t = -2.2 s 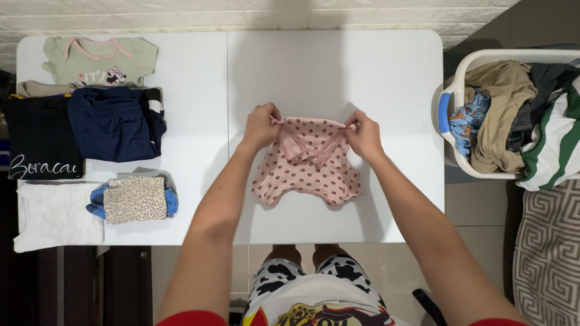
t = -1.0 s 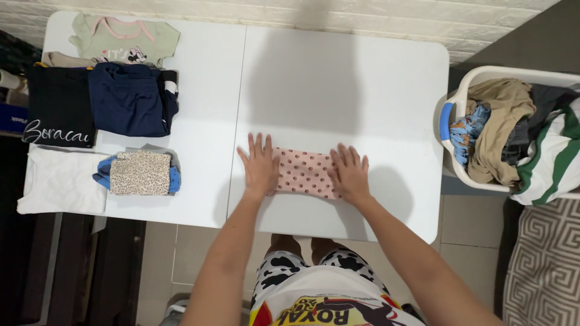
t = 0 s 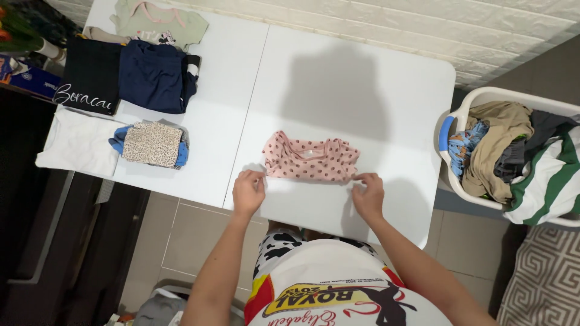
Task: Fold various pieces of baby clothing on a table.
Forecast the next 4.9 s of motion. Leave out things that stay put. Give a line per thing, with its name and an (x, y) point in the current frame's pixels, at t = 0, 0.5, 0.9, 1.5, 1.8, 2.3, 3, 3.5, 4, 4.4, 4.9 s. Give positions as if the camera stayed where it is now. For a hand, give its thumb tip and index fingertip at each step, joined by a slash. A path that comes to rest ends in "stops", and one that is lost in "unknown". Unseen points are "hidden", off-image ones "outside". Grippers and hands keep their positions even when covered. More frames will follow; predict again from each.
pink polka-dot baby onesie: (311, 160) (309, 156) (227, 69) outside (146, 9) (162, 23) (161, 12) stops
green and white striped shirt: (547, 181) (547, 181) (547, 181) (547, 181) (547, 181) (547, 181) (547, 181) (547, 181) outside (577, 173) (443, 160)
left hand: (263, 181)/(264, 177) (286, 151)/(279, 152) (189, 72)/(188, 67) outside outside (109, 8)/outside (155, 25)/(155, 14) (336, 114)/(343, 116) (407, 147)/(415, 148) (459, 131)/(469, 136) (387, 114)/(392, 100)
right hand: (354, 187)/(353, 180) (329, 162)/(334, 160) (261, 74)/(262, 69) outside (161, 12)/(169, 8) (180, 31)/(202, 28) (238, 45)/(247, 42) (425, 149)/(429, 146) (518, 193)/(537, 200) (475, 164)/(480, 164) (485, 98)/(482, 98)

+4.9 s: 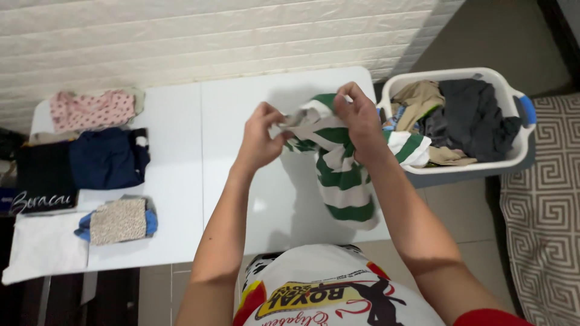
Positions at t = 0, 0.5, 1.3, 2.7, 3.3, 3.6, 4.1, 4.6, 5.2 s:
green and white striped shirt: (340, 154) (257, 143) (283, 155) (263, 142) (267, 142) (262, 149) (260, 134) (260, 107) (278, 166)
left hand: (289, 133)/(286, 121) (202, 133)/(192, 136) (186, 180)/(196, 165) (211, 191)/(207, 189) (243, 203)/(239, 203) (223, 216)/(220, 217) (202, 153)/(203, 151) (180, 163)/(178, 160) (233, 234)/(219, 222)
right hand: (340, 99)/(340, 99) (313, 103)/(311, 104) (396, 115)/(388, 118) (294, 184)/(291, 181) (341, 160)/(349, 156) (349, 166)/(351, 170) (337, 115)/(337, 116) (355, 120)/(366, 114) (358, 197)/(354, 188)

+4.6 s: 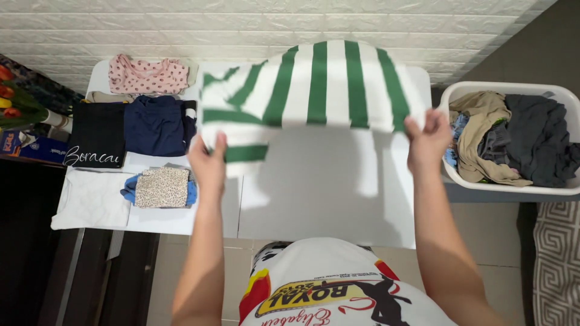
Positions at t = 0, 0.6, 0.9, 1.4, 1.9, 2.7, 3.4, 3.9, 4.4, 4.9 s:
green and white striped shirt: (313, 91) (315, 154) (311, 135) (311, 132) (310, 128) (310, 138) (303, 131) (302, 128) (309, 128) (310, 129)
left hand: (223, 135)/(221, 132) (258, 214)/(245, 199) (245, 120)/(244, 111) (243, 148)/(237, 148) (236, 158)/(235, 160) (235, 178)/(229, 172) (275, 166)/(256, 145) (271, 147)/(260, 127) (264, 123)/(275, 116) (267, 116)/(265, 108)
right hand: (408, 120)/(422, 115) (389, 200)/(386, 191) (386, 142)/(380, 143) (374, 143)/(382, 137) (378, 160)/(377, 154) (380, 171)/(386, 169) (309, 145)/(312, 141) (290, 128)/(294, 125) (292, 126)/(295, 124) (292, 125)/(297, 115)

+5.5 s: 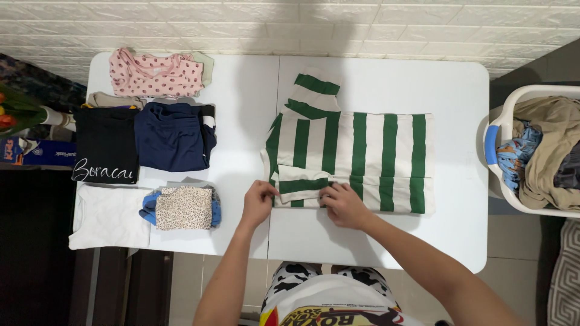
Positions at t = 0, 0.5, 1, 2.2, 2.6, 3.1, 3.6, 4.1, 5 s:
green and white striped shirt: (347, 159) (344, 163) (341, 164) (348, 153) (343, 181) (346, 182) (342, 178) (350, 182) (347, 191)
left hand: (269, 194)/(275, 192) (285, 172)/(278, 178) (275, 180)/(281, 170) (296, 94)/(291, 89) (263, 190)/(267, 187) (269, 156)/(261, 157) (274, 164)/(264, 159) (297, 224)/(292, 211) (286, 229)/(295, 227)
right hand: (329, 205)/(324, 202) (319, 182)/(329, 184) (316, 189)/(318, 176) (429, 123)/(434, 117) (424, 173)/(424, 174) (424, 183)/(432, 151) (411, 171)/(418, 154) (318, 198)/(307, 191) (322, 211)/(313, 203)

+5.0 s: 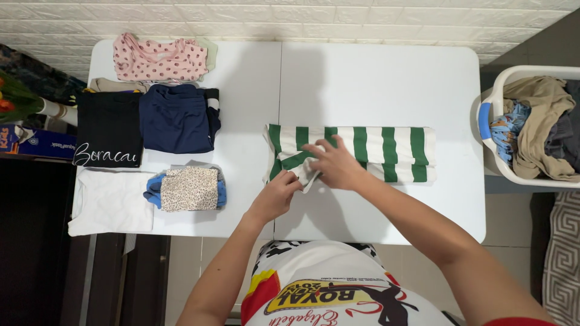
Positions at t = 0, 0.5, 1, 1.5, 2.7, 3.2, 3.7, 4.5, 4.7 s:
green and white striped shirt: (350, 155) (351, 152) (351, 155) (354, 153) (371, 158) (347, 154) (347, 157) (343, 154) (340, 140)
left hand: (291, 193)/(300, 190) (295, 167)/(293, 161) (283, 142)/(279, 147) (310, 153)/(301, 129) (365, 165)/(361, 152) (325, 156)/(315, 142) (329, 159)/(330, 143) (327, 151)/(336, 163) (313, 141)/(338, 145)
right hand: (325, 178)/(316, 170) (329, 163)/(330, 156) (329, 143)/(334, 149) (322, 156)/(330, 133) (427, 137)/(441, 124) (376, 189)/(375, 164) (370, 174)/(365, 156) (367, 150)/(371, 140) (365, 150)/(365, 142)

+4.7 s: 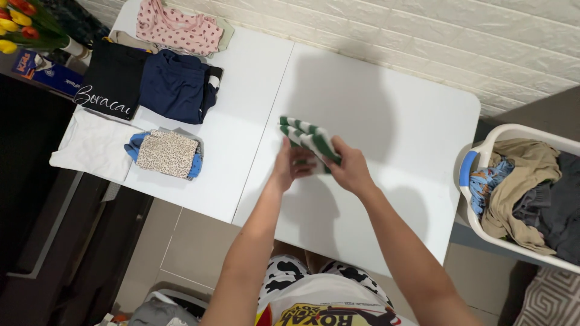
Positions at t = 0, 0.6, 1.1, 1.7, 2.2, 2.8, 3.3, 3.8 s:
green and white striped shirt: (308, 143) (310, 170) (312, 174) (314, 178) (286, 184) (134, 121) (86, 88) (99, 166)
left hand: (284, 137)/(309, 148) (291, 182)/(282, 170) (297, 175)/(282, 154) (304, 178)/(301, 172) (262, 187)/(268, 165) (118, 130)/(116, 95) (71, 110)/(47, 68) (108, 184)/(76, 179)
right hand: (326, 158)/(328, 151) (322, 209)/(315, 202) (323, 165)/(331, 141) (328, 178)/(329, 172) (315, 183)/(308, 172) (150, 131)/(157, 103) (103, 102)/(111, 76) (111, 153)/(99, 140)

